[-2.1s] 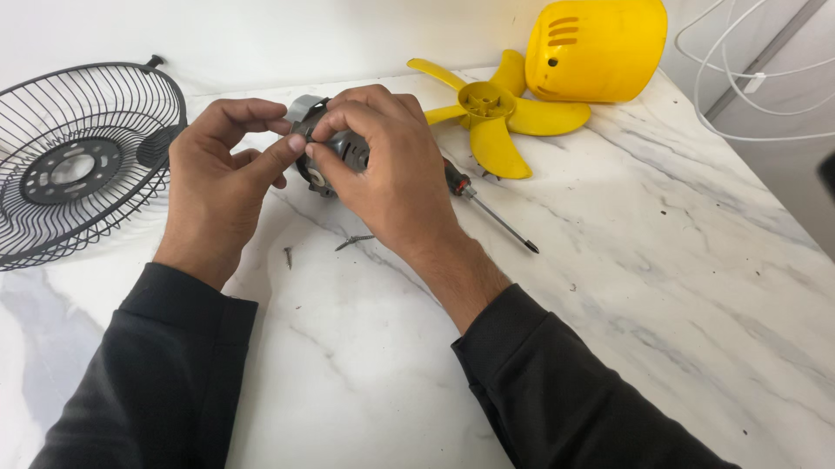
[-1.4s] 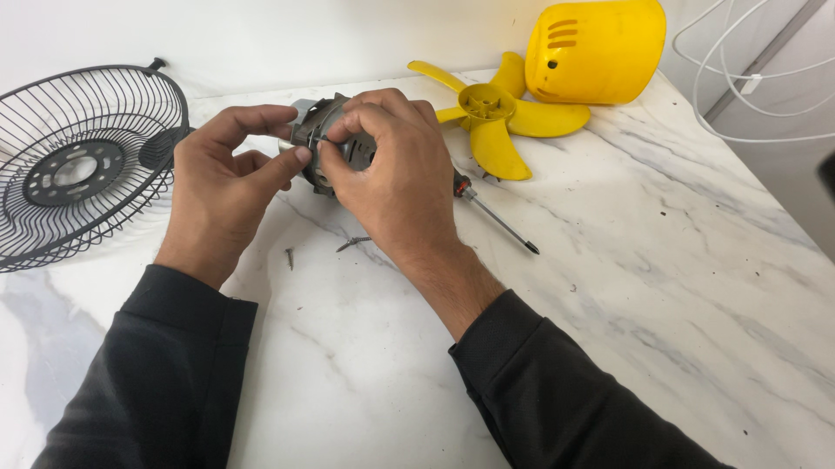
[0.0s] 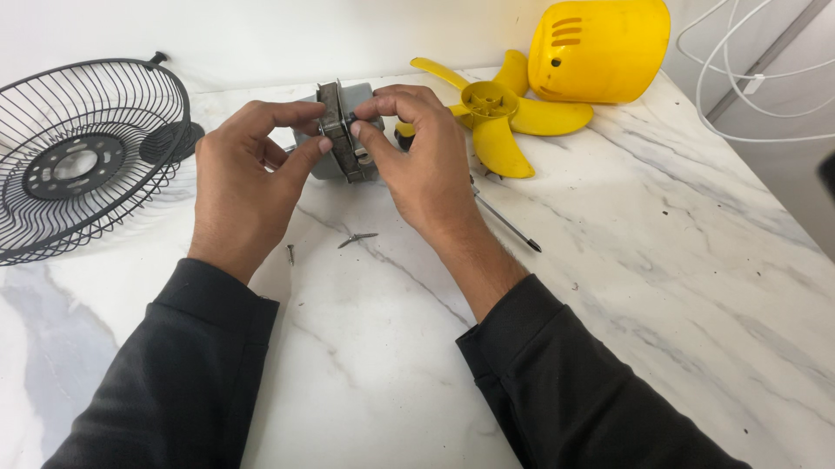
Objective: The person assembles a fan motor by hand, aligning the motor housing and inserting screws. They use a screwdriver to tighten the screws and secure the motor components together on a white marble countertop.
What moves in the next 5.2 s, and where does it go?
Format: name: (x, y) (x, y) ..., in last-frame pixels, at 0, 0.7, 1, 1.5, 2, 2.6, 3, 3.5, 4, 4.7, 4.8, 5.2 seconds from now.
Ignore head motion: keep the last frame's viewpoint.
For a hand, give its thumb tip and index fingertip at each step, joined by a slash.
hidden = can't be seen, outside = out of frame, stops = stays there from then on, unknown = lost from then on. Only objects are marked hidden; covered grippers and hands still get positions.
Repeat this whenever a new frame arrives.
gray metal fan motor: (342, 132) (343, 132) (340, 131) (340, 132) (343, 133) (324, 126) (315, 126) (226, 84) (186, 76) (313, 110) (319, 108) (368, 119)
left hand: (326, 146)/(318, 115) (332, 151)/(337, 115) (341, 169)/(326, 111) (346, 161)/(315, 102) (332, 149)/(319, 141) (346, 157)/(276, 118) (313, 140)/(269, 112) (164, 89)/(227, 92) (176, 99)/(259, 72) (297, 136)/(368, 147) (296, 134)/(371, 149) (308, 117)/(375, 158)
right hand: (355, 129)/(358, 116) (366, 133)/(368, 120) (363, 137)/(356, 112) (374, 122)/(381, 114) (380, 112)/(385, 106) (369, 113)/(366, 110) (356, 145)/(364, 140) (344, 188)/(359, 184) (325, 113)/(344, 95) (370, 80)/(352, 89) (381, 75)/(359, 95) (433, 86)/(374, 104)

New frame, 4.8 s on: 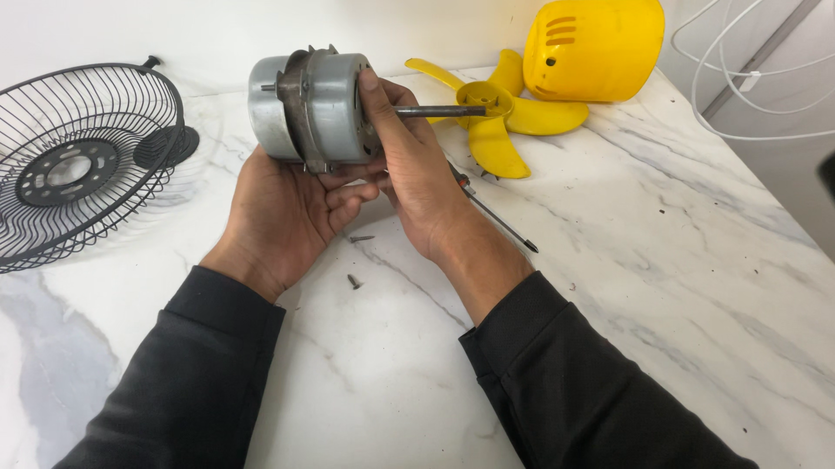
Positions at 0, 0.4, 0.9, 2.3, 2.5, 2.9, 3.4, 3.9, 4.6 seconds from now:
gray metal fan motor: (313, 108) (362, 118) (337, 127) (312, 147) (311, 144) (315, 144) (303, 135) stops
left hand: (290, 135)/(366, 149) (302, 117)/(371, 158) (285, 95)/(306, 95) (231, 104)/(275, 148) (216, 115)/(265, 136) (272, 131)/(279, 129) (253, 118)/(255, 119) (281, 198)/(270, 219) (299, 233)/(285, 220)
right hand: (375, 74)/(354, 95) (427, 86)/(369, 103) (373, 66)/(358, 59) (323, 131)/(351, 96) (346, 112)/(368, 86) (335, 129)/(355, 104) (334, 142)/(353, 134) (358, 232)/(368, 212) (351, 234)/(354, 227)

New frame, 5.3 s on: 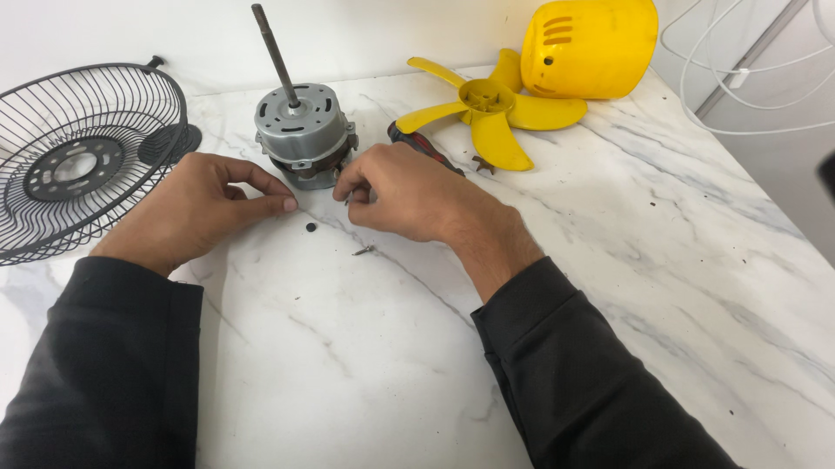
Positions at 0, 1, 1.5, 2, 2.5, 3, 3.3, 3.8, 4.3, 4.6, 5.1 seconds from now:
small metal screw: hidden (329, 94) (324, 98) (324, 100) (329, 103) (317, 109) (321, 113) (315, 111) (318, 109) hidden hidden
left hand: (286, 210)/(280, 209) (334, 221)/(326, 217) (335, 224)/(328, 216) (296, 128)/(248, 117) (310, 121)/(305, 103) (315, 127)/(306, 115) (321, 118)/(311, 120) (308, 115)/(310, 120) (316, 135)/(313, 123) (331, 144)/(314, 125) (322, 130)/(306, 128)
right hand: (356, 216)/(344, 196) (332, 94)/(324, 81) (332, 99)/(322, 93) (332, 105)/(320, 93) (338, 106)/(321, 90) (323, 114)/(312, 98) (323, 119)/(315, 106) (320, 122)/(317, 107) (319, 118)/(315, 101) (318, 118)/(323, 107) (318, 114)/(321, 111)

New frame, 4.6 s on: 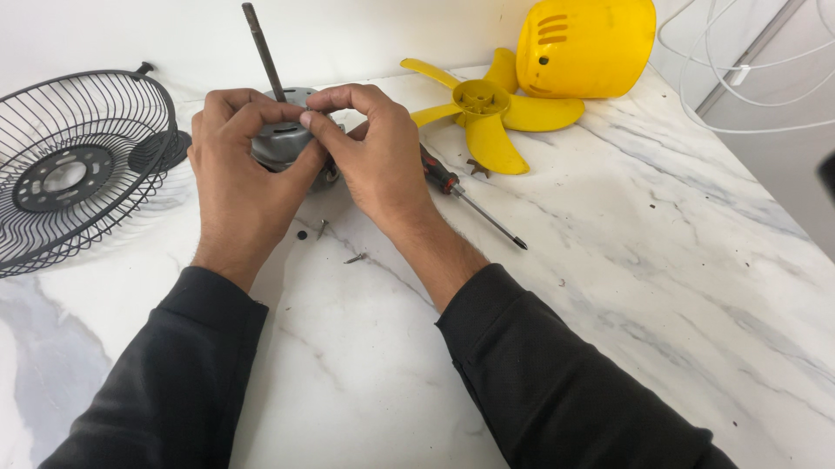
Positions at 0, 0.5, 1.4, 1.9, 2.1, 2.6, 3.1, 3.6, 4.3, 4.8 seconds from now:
red and black screwdriver: (458, 190) (458, 190) (396, 145) (380, 152) (428, 168) (394, 138) (398, 144) (394, 144) (384, 150) (382, 153)
left hand: (319, 146)/(302, 128) (310, 133)/(294, 131) (315, 126)/(297, 132) (309, 127)/(295, 130) stops
right hand: (304, 121)/(310, 109) (305, 117)/(308, 113) (398, 175)/(413, 142) (381, 166)/(391, 146) (378, 128)/(384, 119) (374, 91)/(368, 76) (418, 76)/(398, 96) (400, 88)/(364, 106) (360, 115)/(355, 107) (352, 127)/(356, 110)

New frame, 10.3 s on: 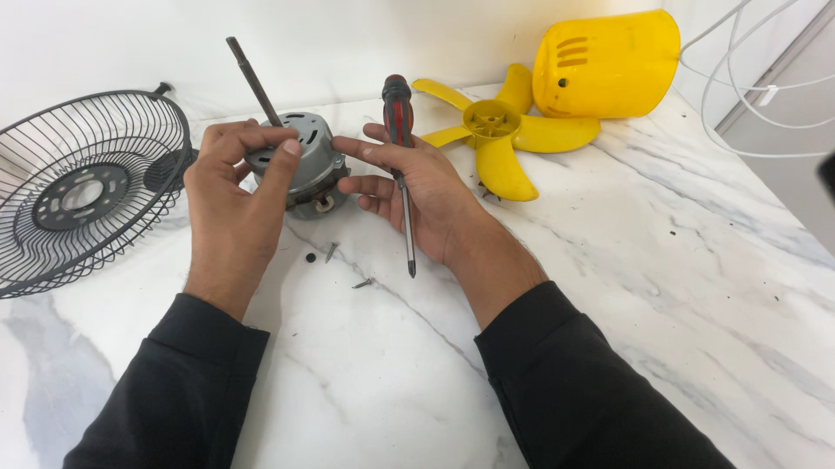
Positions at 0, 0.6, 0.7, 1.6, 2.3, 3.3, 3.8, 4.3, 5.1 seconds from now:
left hand: (294, 145)/(295, 140) (298, 146)/(290, 149) (295, 148)/(290, 149) (293, 157)/(290, 158) (292, 159)/(292, 160) (289, 165)/(291, 162) (289, 165)/(292, 160) (293, 165)/(291, 162) (286, 166)/(292, 161)
right hand: (365, 150)/(369, 129) (366, 150)/(368, 128) (366, 149)/(368, 129) (384, 136)/(371, 128) stops

